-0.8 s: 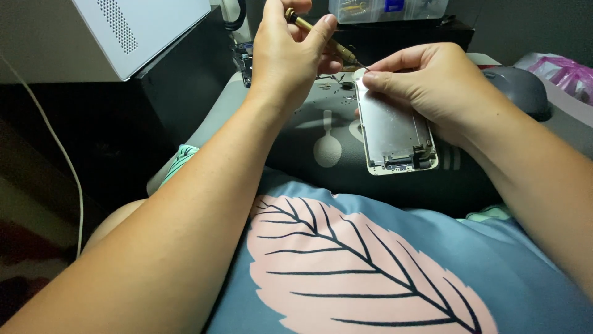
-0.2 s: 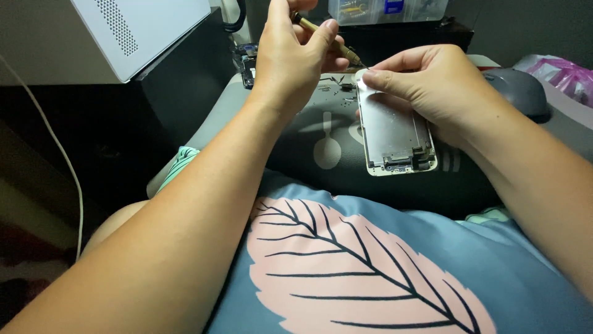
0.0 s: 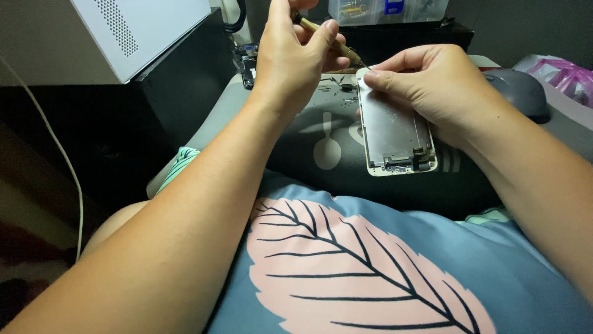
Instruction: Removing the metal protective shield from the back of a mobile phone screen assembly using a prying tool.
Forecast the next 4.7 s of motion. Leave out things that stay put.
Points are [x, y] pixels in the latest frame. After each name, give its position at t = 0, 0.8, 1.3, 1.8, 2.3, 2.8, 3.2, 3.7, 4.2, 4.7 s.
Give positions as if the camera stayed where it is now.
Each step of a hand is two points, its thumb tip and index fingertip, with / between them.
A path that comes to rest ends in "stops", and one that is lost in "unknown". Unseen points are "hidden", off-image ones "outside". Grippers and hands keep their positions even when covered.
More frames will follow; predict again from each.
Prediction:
brass-colored precision screwdriver: [335, 44] [335, 43] [335, 43] [333, 38] [343, 44] [345, 45] [355, 48] [354, 51] [355, 56] [354, 58]
left hand: [333, 24]/[318, 5] [331, 21]/[316, 6] [338, 22]/[321, 4] [334, 17]/[317, 5] [347, 26]/[334, 18] [351, 27]/[336, 19] [365, 22]/[355, 12] [355, 31]/[364, 8] [350, 30]/[365, 15] [349, 37]/[366, 4]
right hand: [364, 78]/[365, 78] [365, 77]/[368, 74] [365, 77]/[367, 75] [373, 86]/[370, 50] [374, 89]/[366, 73] [374, 90]/[366, 73] [378, 89]/[371, 73] [378, 93]/[365, 85] stops

